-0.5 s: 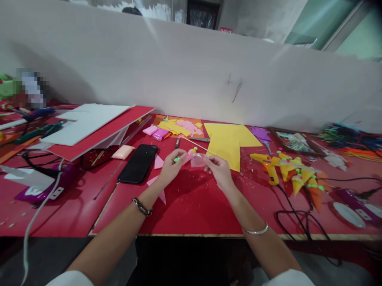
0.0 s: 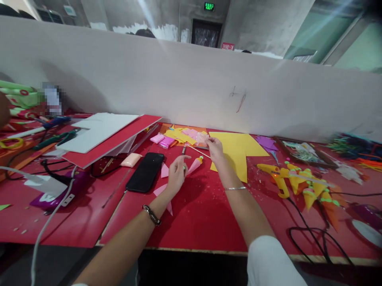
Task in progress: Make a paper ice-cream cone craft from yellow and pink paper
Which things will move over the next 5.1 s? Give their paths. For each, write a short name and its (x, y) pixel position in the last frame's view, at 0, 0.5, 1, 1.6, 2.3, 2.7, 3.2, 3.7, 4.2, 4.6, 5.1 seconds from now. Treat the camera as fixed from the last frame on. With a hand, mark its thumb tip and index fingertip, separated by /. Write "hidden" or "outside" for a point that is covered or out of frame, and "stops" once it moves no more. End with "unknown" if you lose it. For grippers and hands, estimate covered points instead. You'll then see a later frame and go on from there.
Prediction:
lump of light green clay: (184, 168) (185, 162) (191, 170) (194, 172) (188, 165) (188, 163) (192, 167) (196, 171) (185, 166) stops
left hand: (182, 157)/(188, 158) (188, 161)/(189, 155) (198, 167)/(201, 168) (202, 171)/(200, 179) (193, 165)/(195, 162) (193, 164)/(196, 158) (199, 168)/(203, 160) (201, 169)/(205, 165) (187, 166)/(196, 163) (188, 168)/(196, 165) (189, 167)/(197, 166)
right hand: (206, 136)/(206, 136) (200, 144)/(197, 143) (197, 175)/(195, 168) (200, 176)/(199, 176) (216, 162)/(212, 161) (212, 164)/(209, 162) (202, 174)/(197, 169) (204, 171)/(201, 172) (211, 165)/(209, 163) (208, 169)/(208, 165) (206, 170)/(206, 165)

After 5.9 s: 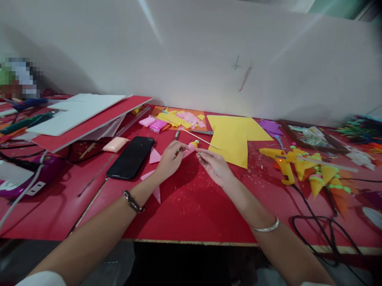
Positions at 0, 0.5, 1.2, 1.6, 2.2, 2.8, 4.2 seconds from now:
lump of light green clay: (177, 153) hidden hidden hidden hidden (181, 156) (186, 160)
left hand: (180, 151)/(189, 151) (185, 153)/(188, 148) (186, 153)/(186, 149) (193, 156)/(190, 161) (193, 155)/(186, 161) (192, 156)/(189, 146) (199, 160)/(199, 155)
right hand: (201, 153)/(199, 150) (199, 153)/(201, 153) (207, 147)/(204, 151) (208, 147)/(208, 147) (201, 151)/(199, 156) (198, 155)/(196, 159) (201, 153)/(197, 150)

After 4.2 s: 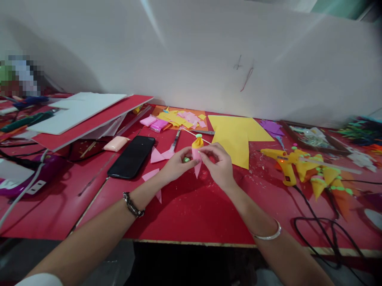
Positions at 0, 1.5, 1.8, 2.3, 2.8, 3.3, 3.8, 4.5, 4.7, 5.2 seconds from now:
pink paper ice-cream cone with yellow top: (198, 153) (199, 154) (189, 146) (181, 147) (182, 148) (180, 146) (185, 145) stops
left hand: (200, 160)/(200, 155) (201, 164)/(203, 153) (196, 155)/(196, 154) (191, 151)/(192, 153) (192, 153)/(193, 157) (190, 150)/(188, 156) (193, 154)/(193, 157) (196, 154)/(195, 158) stops
right hand: (203, 153)/(199, 150) (199, 153)/(202, 144) (206, 148)/(203, 146) (187, 166)/(186, 160) (187, 166)/(186, 165) (190, 161)/(189, 165) (201, 152)/(203, 149) (207, 147)/(201, 150) (204, 150)/(201, 149) (205, 150)/(203, 147)

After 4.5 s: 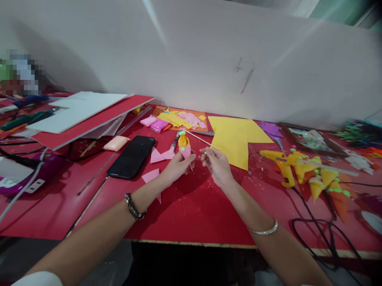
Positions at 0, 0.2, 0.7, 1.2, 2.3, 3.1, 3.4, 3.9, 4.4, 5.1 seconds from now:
pink paper ice-cream cone with yellow top: (185, 146) (185, 147) (187, 148) (192, 153) (195, 152) (197, 153) (193, 149) (176, 145) (179, 145) (180, 142)
left hand: (196, 155)/(195, 158) (196, 154)/(195, 157) (198, 155)/(196, 160) (203, 161)/(200, 166) (204, 162)/(200, 164) (203, 166)/(204, 164) (200, 160)/(198, 167) (189, 149)/(191, 154) (191, 151)/(190, 158) (192, 149)/(191, 159)
right hand: (207, 148)/(201, 151) (204, 150)/(201, 149) (205, 151)/(203, 148) (206, 151)/(201, 145) (201, 153)/(203, 144) (202, 153)/(205, 146) (201, 154)/(202, 144) (189, 166)/(187, 161) (188, 167)/(186, 167) (197, 155)/(194, 153)

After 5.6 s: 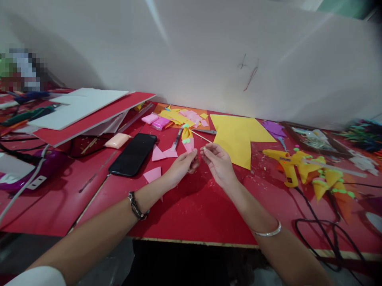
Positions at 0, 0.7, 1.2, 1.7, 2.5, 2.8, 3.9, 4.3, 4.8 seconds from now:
pink paper ice-cream cone with yellow top: (188, 141) (191, 143) (196, 146) (199, 148) (202, 149) (202, 150) (177, 144) stops
left hand: (198, 150)/(197, 161) (200, 154)/(201, 164) (204, 157)/(203, 168) (206, 160)/(204, 171) (209, 163)/(205, 174) (209, 163)/(205, 174) (189, 149)/(193, 155) stops
right hand: (206, 150)/(207, 145) (210, 147)/(208, 148) (213, 146)/(210, 143) (207, 149)/(203, 147) (207, 149)/(208, 139) (207, 149)/(209, 139) (184, 171)/(185, 164) (185, 170)/(184, 172) (192, 164)/(187, 165)

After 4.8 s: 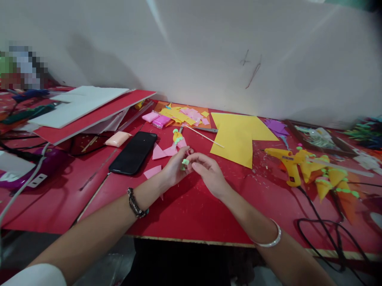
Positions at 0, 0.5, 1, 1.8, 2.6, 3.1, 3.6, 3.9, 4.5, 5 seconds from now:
pink paper ice-cream cone with yellow top: (180, 141) (181, 141) (187, 140) (192, 141) (200, 147) (201, 148) (201, 149) (201, 148) (189, 139) (177, 141)
lump of light green clay: (185, 163) (184, 169) (186, 172) (187, 174) (189, 179) (189, 180) (189, 181) (189, 182) (188, 172) (184, 167)
left hand: (191, 149)/(192, 154) (194, 155)/(195, 156) (199, 157)/(198, 160) (202, 158)/(199, 164) (207, 164)/(201, 172) (208, 166)/(201, 172) (209, 167)/(200, 173) (210, 166)/(201, 175) (201, 155)/(197, 162) (191, 148)/(192, 153)
right hand: (192, 163)/(188, 164) (206, 149)/(209, 149) (208, 147)/(208, 148) (213, 144)/(209, 146) (210, 146)/(208, 142) (208, 148)/(206, 146) (206, 148)/(205, 141) (206, 148)/(205, 142) (213, 146)/(210, 141) (188, 169)/(185, 167)

